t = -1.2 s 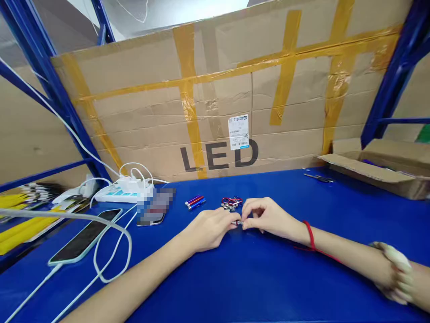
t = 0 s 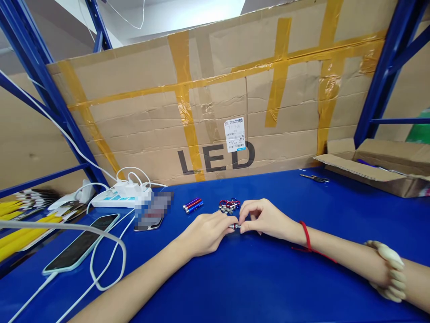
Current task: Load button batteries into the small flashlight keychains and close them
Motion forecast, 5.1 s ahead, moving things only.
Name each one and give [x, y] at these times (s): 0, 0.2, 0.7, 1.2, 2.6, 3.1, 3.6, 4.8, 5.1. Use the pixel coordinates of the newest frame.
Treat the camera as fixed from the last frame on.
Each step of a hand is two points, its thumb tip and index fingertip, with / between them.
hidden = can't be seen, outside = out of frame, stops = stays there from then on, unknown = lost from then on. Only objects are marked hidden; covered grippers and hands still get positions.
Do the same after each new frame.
small red flashlight keychain: [234, 227] [235, 227] [234, 226] [234, 225] [238, 229] [234, 227] [234, 224] [230, 213] [230, 215]
left hand: [233, 229]/[236, 225] [232, 228]/[236, 226] [232, 229]/[236, 225] [231, 226]/[234, 224] [235, 231]/[229, 236] [232, 227]/[229, 234] [230, 224]/[236, 220] [226, 217]/[232, 209] [227, 217]/[233, 210]
right hand: [236, 231]/[241, 227] [236, 231]/[241, 226] [236, 231]/[241, 227] [235, 229]/[241, 222] [236, 230]/[241, 231] [235, 224]/[244, 240] [234, 223]/[245, 241] [239, 213]/[236, 211] [238, 215]/[237, 212]

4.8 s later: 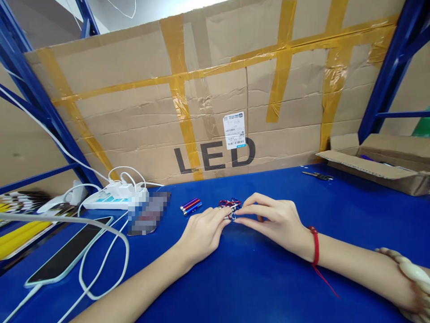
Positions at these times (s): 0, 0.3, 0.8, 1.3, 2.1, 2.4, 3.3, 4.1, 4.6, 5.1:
small red flashlight keychain: [230, 216] [231, 218] [233, 220] [233, 220] [235, 229] [233, 228] [230, 214] [231, 226] [234, 228] [235, 230]
left hand: [227, 220]/[232, 212] [227, 221]/[233, 212] [229, 224]/[235, 218] [230, 223]/[235, 219] [233, 231]/[236, 233] [232, 229]/[236, 227] [226, 218]/[233, 214] [233, 227]/[236, 227] [232, 228]/[232, 232] [233, 231]/[234, 230]
right hand: [240, 217]/[237, 214] [239, 218]/[238, 215] [242, 220]/[238, 219] [242, 220]/[239, 220] [237, 227]/[242, 229] [233, 230]/[241, 234] [236, 219]/[237, 213] [241, 222]/[241, 227] [238, 226]/[241, 230] [235, 231]/[243, 240]

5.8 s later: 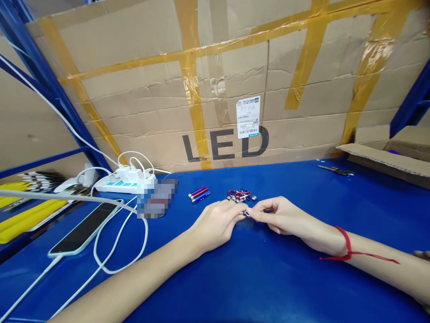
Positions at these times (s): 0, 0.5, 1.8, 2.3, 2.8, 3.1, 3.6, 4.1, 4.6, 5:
small red flashlight keychain: [245, 213] [244, 214] [242, 211] [241, 210] [241, 210] [241, 210] [241, 211] [239, 203] [241, 208] [242, 210]
left hand: [242, 215]/[247, 216] [242, 218]/[245, 218] [241, 215]/[245, 211] [240, 215]/[243, 210] [241, 215]/[242, 212] [241, 215]/[242, 211] [241, 216]/[242, 212] [236, 208]/[243, 205] [238, 210]/[242, 210] [239, 213]/[239, 216]
right hand: [244, 213]/[252, 223] [244, 216]/[252, 224] [243, 210]/[245, 216] [244, 207]/[243, 214] [243, 207]/[243, 214] [243, 207]/[243, 215] [243, 203]/[243, 214] [245, 205]/[244, 204] [250, 210]/[246, 207] [249, 212]/[247, 209]

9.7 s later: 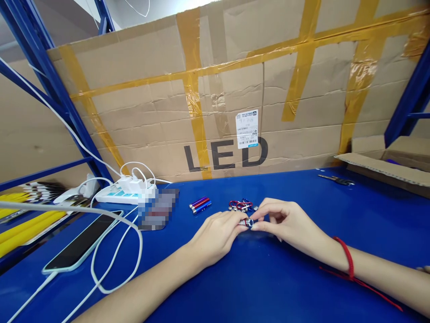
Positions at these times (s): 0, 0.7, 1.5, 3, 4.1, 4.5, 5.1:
left hand: [246, 226]/[250, 224] [248, 231]/[251, 237] [244, 228]/[250, 230] [242, 225]/[247, 225] stops
right hand: [250, 225]/[251, 223] [251, 230]/[255, 231] [246, 227]/[250, 227] stops

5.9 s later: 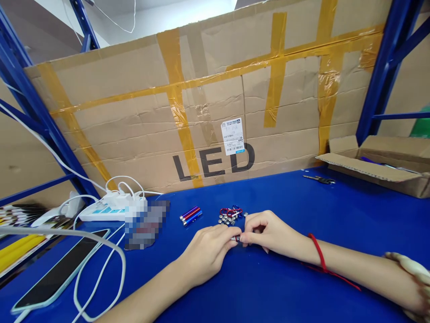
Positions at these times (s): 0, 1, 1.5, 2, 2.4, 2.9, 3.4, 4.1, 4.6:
right hand: [236, 238]/[245, 247] [235, 237]/[244, 247] [236, 236]/[242, 250] [235, 235]/[241, 251] [236, 234]/[242, 251] [236, 238]/[243, 252] [236, 238]/[245, 249] [237, 237]/[246, 248] [236, 230]/[242, 233]

